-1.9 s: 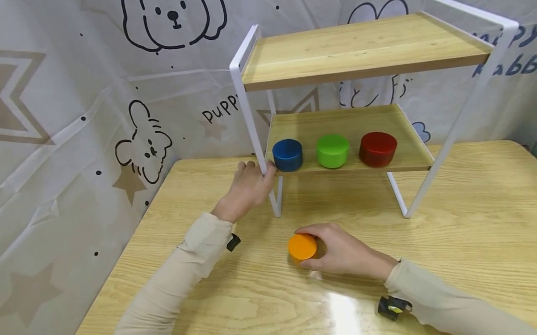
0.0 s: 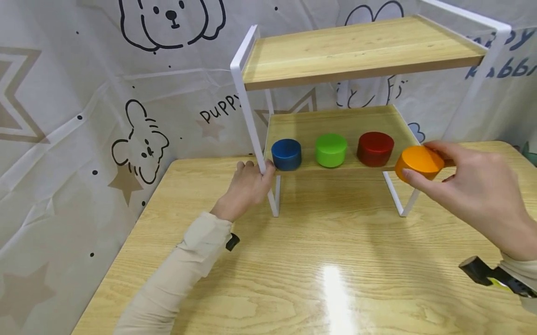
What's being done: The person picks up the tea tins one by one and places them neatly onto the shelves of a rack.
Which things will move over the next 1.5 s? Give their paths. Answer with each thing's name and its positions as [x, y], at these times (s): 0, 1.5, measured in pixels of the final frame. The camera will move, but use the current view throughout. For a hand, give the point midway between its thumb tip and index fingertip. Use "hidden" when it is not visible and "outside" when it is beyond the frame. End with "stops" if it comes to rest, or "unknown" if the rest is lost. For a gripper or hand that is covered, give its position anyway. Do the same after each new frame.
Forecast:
orange round tea tin: [419, 165] [407, 147]
right hand: [412, 162] [405, 148]

